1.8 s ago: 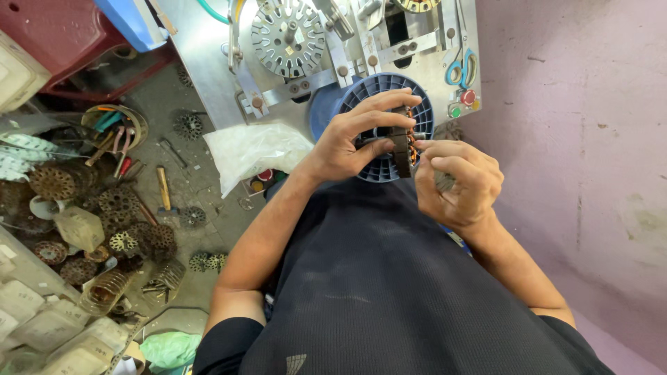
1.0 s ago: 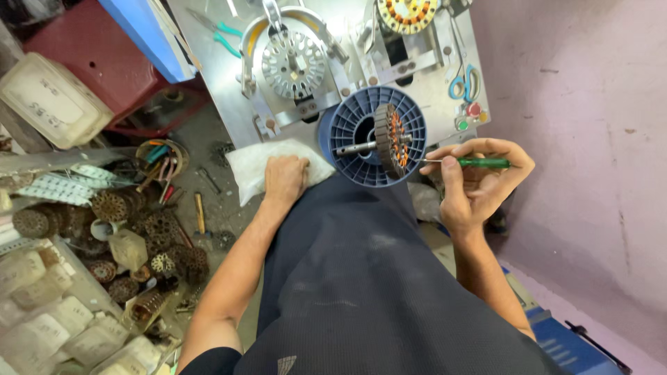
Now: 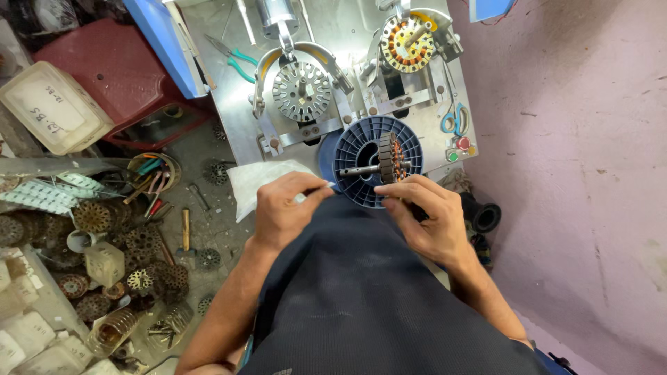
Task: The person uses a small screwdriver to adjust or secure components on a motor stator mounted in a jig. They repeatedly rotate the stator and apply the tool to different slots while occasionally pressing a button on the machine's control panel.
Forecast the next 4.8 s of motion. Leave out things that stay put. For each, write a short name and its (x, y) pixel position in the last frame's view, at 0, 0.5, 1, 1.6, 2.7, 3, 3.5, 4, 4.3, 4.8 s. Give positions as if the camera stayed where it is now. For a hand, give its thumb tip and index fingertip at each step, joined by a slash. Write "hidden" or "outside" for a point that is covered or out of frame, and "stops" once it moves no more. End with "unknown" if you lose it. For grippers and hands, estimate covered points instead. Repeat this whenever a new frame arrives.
copper-wound dark stator with shaft: (391, 160) (391, 160) (391, 160) (391, 160) (391, 160) (391, 160) (392, 178) stops
small green-handled screwdriver: hidden hidden hidden (434, 205) (416, 227) (426, 214) (429, 204) (420, 208) (418, 203) (416, 199)
small white insulation piece: (329, 184) (379, 210) (387, 210) (397, 202) (397, 201) (397, 200) (403, 182) (404, 182) (401, 180) (399, 178)
left hand: (325, 193)/(321, 183) (374, 208)/(370, 203) (382, 213)/(378, 205) (308, 188)/(308, 183) (384, 214)/(385, 208) (386, 203)/(382, 194) (375, 184)/(401, 157) (390, 183)/(397, 167) stops
right hand: (391, 200)/(383, 184) (385, 211)/(387, 201) (387, 211)/(393, 204) (404, 200)/(405, 196) (393, 211)/(395, 209) (405, 199)/(408, 193) (406, 184)/(412, 178) (410, 183)/(407, 181) (414, 182)/(405, 180) (405, 184)/(404, 177)

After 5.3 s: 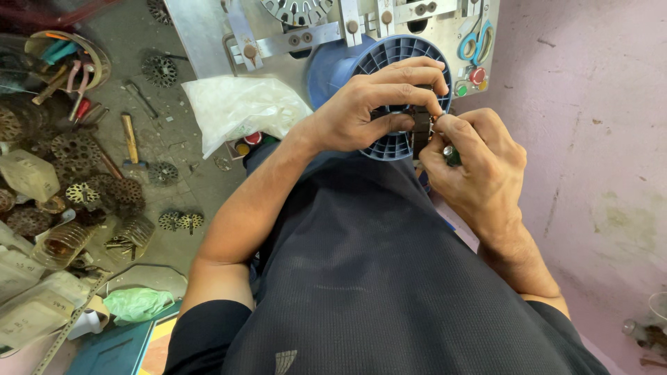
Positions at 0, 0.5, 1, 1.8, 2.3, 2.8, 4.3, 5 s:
copper-wound dark stator with shaft: (423, 127) (422, 124) (420, 120) (420, 123) (424, 125) (436, 115) (467, 103) (464, 108)
small green-handled screwdriver: (450, 153) (488, 119) (485, 111) (518, 120) (508, 129) (546, 105) outside outside
left hand: (415, 132)/(434, 112) (413, 136)/(444, 95) (411, 132)/(441, 96) (400, 126)/(432, 94) (406, 129)/(428, 99) (409, 121)/(443, 89) (438, 84)/(440, 45) (433, 91)/(436, 53)
right hand: (437, 133)/(437, 121) (444, 128)/(448, 117) (442, 129)/(451, 113) (529, 116)/(552, 107) (486, 118)/(527, 117) (535, 99)/(559, 89) outside outside

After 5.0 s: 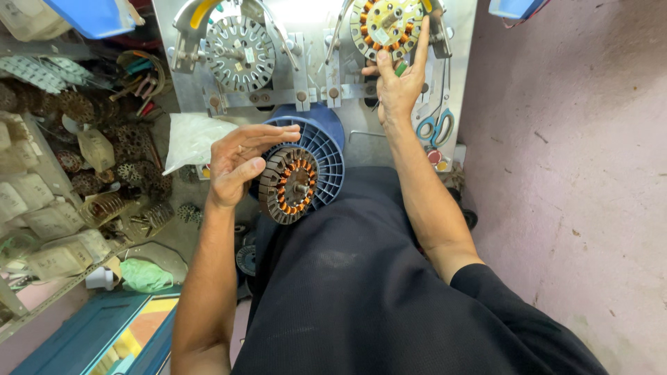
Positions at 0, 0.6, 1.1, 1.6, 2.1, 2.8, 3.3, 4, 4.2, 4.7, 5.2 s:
copper-wound dark stator with shaft: (290, 184) (269, 192) (246, 195) (224, 207) (223, 211) (222, 212) (224, 209) (230, 210) (232, 201) stops
small green-handled screwdriver: (400, 70) (413, 101) (373, 193) (269, 265) (228, 267) (236, 236) (249, 245) (226, 257) (249, 282) (277, 257) (275, 264)
left hand: (259, 163)/(277, 130) (264, 231)/(284, 141) (273, 226)/(255, 154) (253, 240)/(231, 178) (231, 209)/(228, 196) (230, 214)/(228, 201) (232, 205)/(229, 197) (232, 199)/(229, 184) (211, 175)/(205, 167) (221, 158)/(224, 155) (226, 158)/(227, 157)
right hand: (379, 51)/(428, 18) (401, 96)/(421, 70) (349, 190)/(401, 172) (258, 245)/(287, 267) (240, 242)/(218, 273) (235, 223)/(234, 249) (241, 229)/(247, 251) (226, 229)/(213, 248) (238, 251)/(246, 279) (267, 243)/(276, 239) (263, 251)/(271, 246)

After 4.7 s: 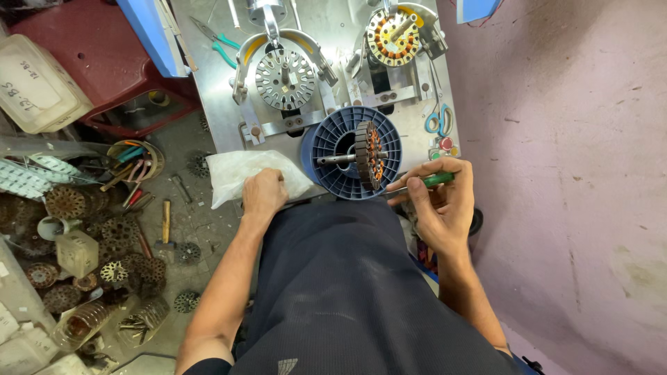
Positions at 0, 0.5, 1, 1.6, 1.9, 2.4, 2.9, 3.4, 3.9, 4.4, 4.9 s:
small green-handled screwdriver: (427, 182) (426, 191) hidden hidden hidden (413, 199) (398, 195) (406, 180) (415, 164) (413, 151) (406, 152)
small white insulation piece: hidden hidden (270, 190) (356, 190) (366, 182) (381, 172) (376, 167) (374, 167) (377, 167) hidden hidden
left hand: (281, 177)/(281, 175) (283, 178)/(283, 177) (289, 178)/(279, 164) (349, 194)/(348, 190) (354, 197)/(354, 192) (353, 171)/(368, 136) (362, 177)/(372, 148) (360, 169)/(369, 149) (361, 169)/(370, 146) (362, 174)/(373, 145) (365, 159)/(369, 132)
right hand: (413, 177)/(426, 164) (409, 186)/(419, 176) (383, 201)/(369, 188) (364, 193)/(363, 186) (365, 193)/(368, 188) (383, 176)/(388, 171) (379, 169)/(381, 166) (382, 171)/(377, 166) (384, 170)/(383, 161) (383, 164)/(386, 156) (388, 162)/(390, 151)

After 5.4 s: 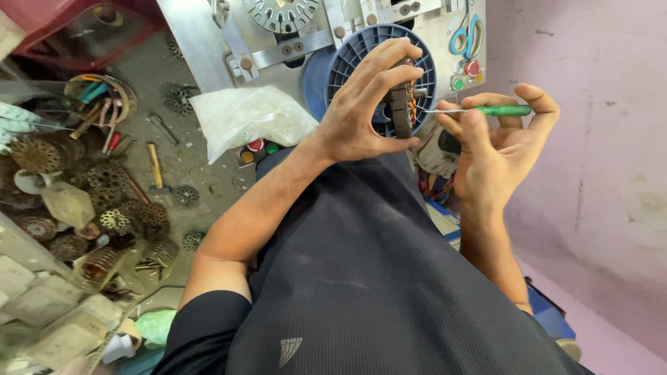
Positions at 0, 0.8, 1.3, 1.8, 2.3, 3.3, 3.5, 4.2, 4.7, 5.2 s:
copper-wound dark stator with shaft: (403, 102) (431, 110) (418, 108) (421, 109) (428, 103) (428, 103) (428, 103) (428, 103) (403, 125) (397, 119)
small green-handled screwdriver: (492, 110) (461, 122) (471, 103) (463, 152) (527, 118) hidden hidden (471, 146) (447, 156) (437, 151)
small white insulation piece: hidden hidden hidden hidden hidden (379, 150) (391, 142) (429, 122) (419, 123) (413, 118)
left hand: (420, 141)/(421, 69) (400, 125)/(420, 84) (398, 119)/(415, 82) (399, 116)/(420, 80) (294, 124)/(293, 124) (373, 153)/(369, 140) (385, 144)/(382, 136) (398, 130)/(397, 105) (396, 132)/(417, 100) (392, 125)/(413, 95)
right hand: (481, 107)/(522, 91) (438, 118)/(474, 117) (439, 105)/(483, 85) (429, 113)/(451, 116) (496, 107)/(552, 94) (383, 160)/(389, 138) (401, 143)/(404, 133) (438, 122)/(442, 118) (420, 126)/(429, 122) (421, 120)/(420, 119)

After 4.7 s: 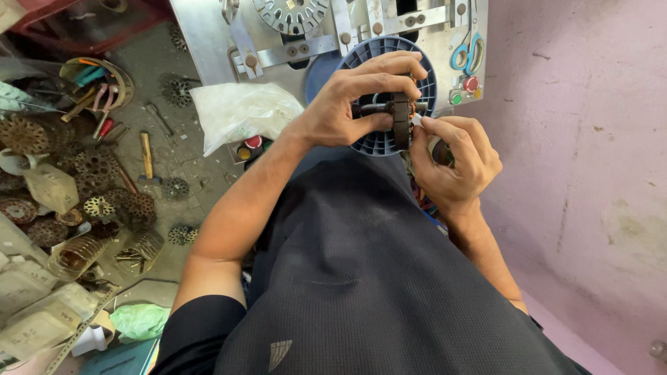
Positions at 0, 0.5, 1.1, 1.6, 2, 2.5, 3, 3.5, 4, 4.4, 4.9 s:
copper-wound dark stator with shaft: (403, 117) (398, 111) (394, 109) (406, 95) (463, 51) (483, 58) (483, 65) (487, 65) (483, 70) (484, 75) (484, 86)
small green-handled screwdriver: (442, 152) (432, 148) (432, 135) (513, 71) (474, 39) (441, 13) (446, 10) (447, 3) outside (443, 2) hidden
small white insulation piece: (417, 120) (411, 115) (411, 112) (419, 105) (429, 96) (429, 107) (430, 110) (433, 110) (431, 116) (430, 112) (441, 106)
left hand: (394, 128)/(416, 96) (390, 121)/(412, 92) (393, 112)/(412, 91) (389, 104)/(416, 76) (404, 71)/(421, 33) (412, 77)/(411, 44) (415, 80)/(410, 46) (417, 80)/(413, 48) (415, 87)/(412, 55) (413, 82)/(415, 50) (418, 106)/(432, 59)
right hand: (417, 123)/(427, 118) (418, 118)/(418, 116) (418, 116)/(416, 111) (475, 64)/(478, 58) outside outside outside outside outside outside (451, 100)/(452, 85)

